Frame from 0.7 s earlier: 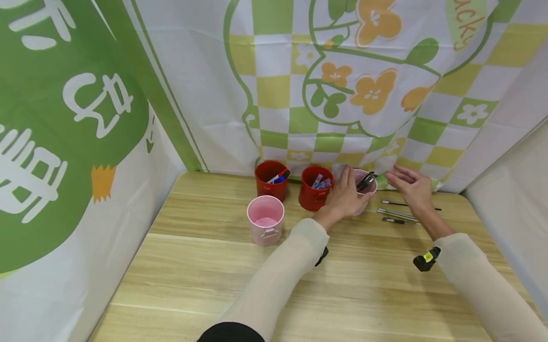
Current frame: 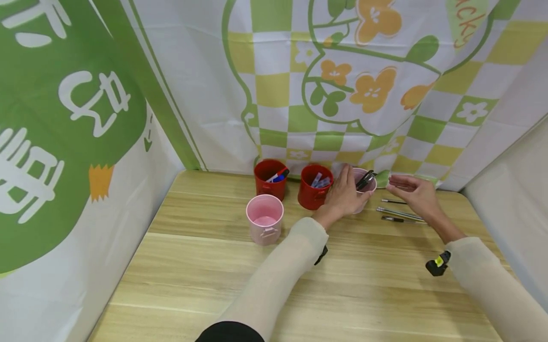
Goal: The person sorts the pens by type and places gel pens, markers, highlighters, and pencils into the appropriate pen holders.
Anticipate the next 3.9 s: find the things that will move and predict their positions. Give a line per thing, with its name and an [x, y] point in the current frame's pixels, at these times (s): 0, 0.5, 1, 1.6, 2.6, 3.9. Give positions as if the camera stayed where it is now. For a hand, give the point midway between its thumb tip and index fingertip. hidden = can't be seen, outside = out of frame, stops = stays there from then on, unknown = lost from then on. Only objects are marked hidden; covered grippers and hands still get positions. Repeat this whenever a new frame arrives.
right hand: [379, 182] [379, 193] [382, 203] [383, 212] [379, 219] [379, 221]

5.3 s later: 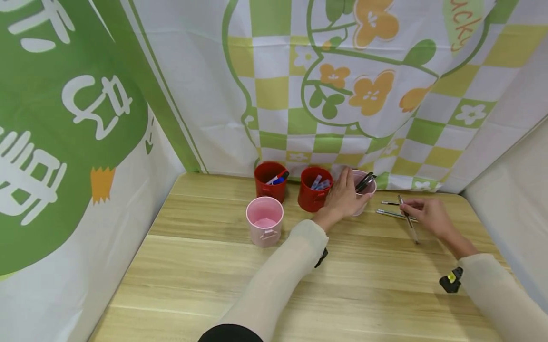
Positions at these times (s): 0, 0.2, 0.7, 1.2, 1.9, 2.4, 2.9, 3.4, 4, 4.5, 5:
clear gel pen with black cap: [408, 219] [405, 216] [403, 204] [409, 182] [408, 166] [399, 168] [390, 172] [380, 177] [368, 181] hidden hidden
right hand: [391, 205] [393, 201] [399, 190] [401, 178] [400, 164] [391, 164] [384, 168] [376, 171] [372, 172] [376, 174] [380, 183]

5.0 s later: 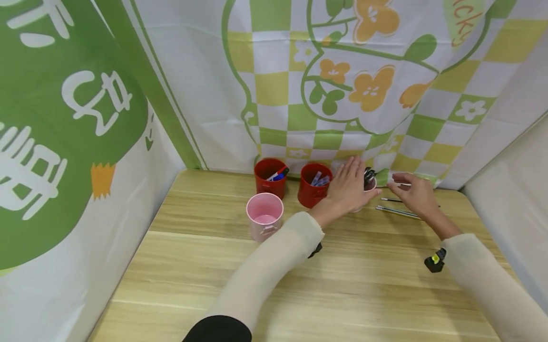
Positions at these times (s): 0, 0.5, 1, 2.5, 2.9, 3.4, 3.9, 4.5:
yellow pencil: [404, 216] [404, 216] [404, 216] [404, 216] [404, 216] [393, 212] [398, 214] [398, 214]
left hand: [361, 173] [358, 178] [350, 184] [294, 199] [280, 201] [270, 205] stops
right hand: [379, 180] [382, 194] [385, 203] [383, 213] stops

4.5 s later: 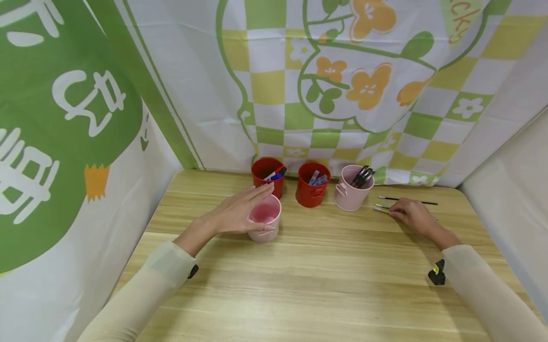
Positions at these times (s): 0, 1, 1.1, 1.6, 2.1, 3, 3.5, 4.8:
yellow pencil: [396, 216] [422, 199] [424, 204] [425, 190] [421, 181] [396, 163] [370, 161] [306, 180]
right hand: [379, 211] [405, 191] [407, 188] [415, 176] [413, 168] [390, 153] [369, 152] [303, 173]

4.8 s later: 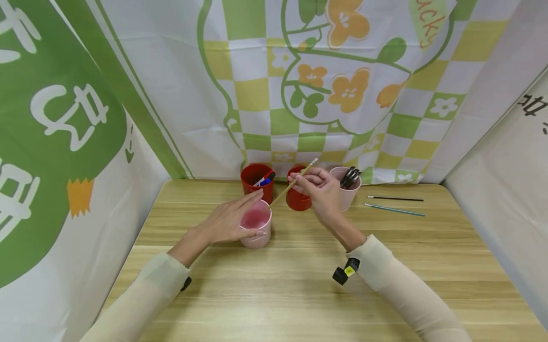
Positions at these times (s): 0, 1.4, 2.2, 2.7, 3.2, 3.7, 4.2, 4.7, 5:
yellow pencil: [293, 183] [266, 212] stops
right hand: [291, 176] [277, 192] [297, 193] [309, 194] [329, 193] [349, 191] [360, 193] [365, 197] [369, 198]

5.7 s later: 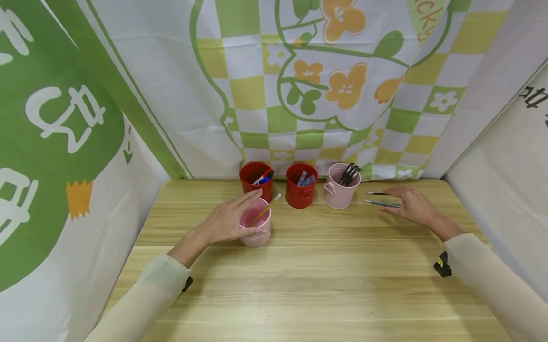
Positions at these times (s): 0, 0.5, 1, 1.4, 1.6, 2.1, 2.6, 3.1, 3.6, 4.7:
right hand: [372, 199] [373, 202] [373, 205] [371, 205] [370, 204] [370, 204] [371, 204] [371, 202] [375, 197] [387, 185]

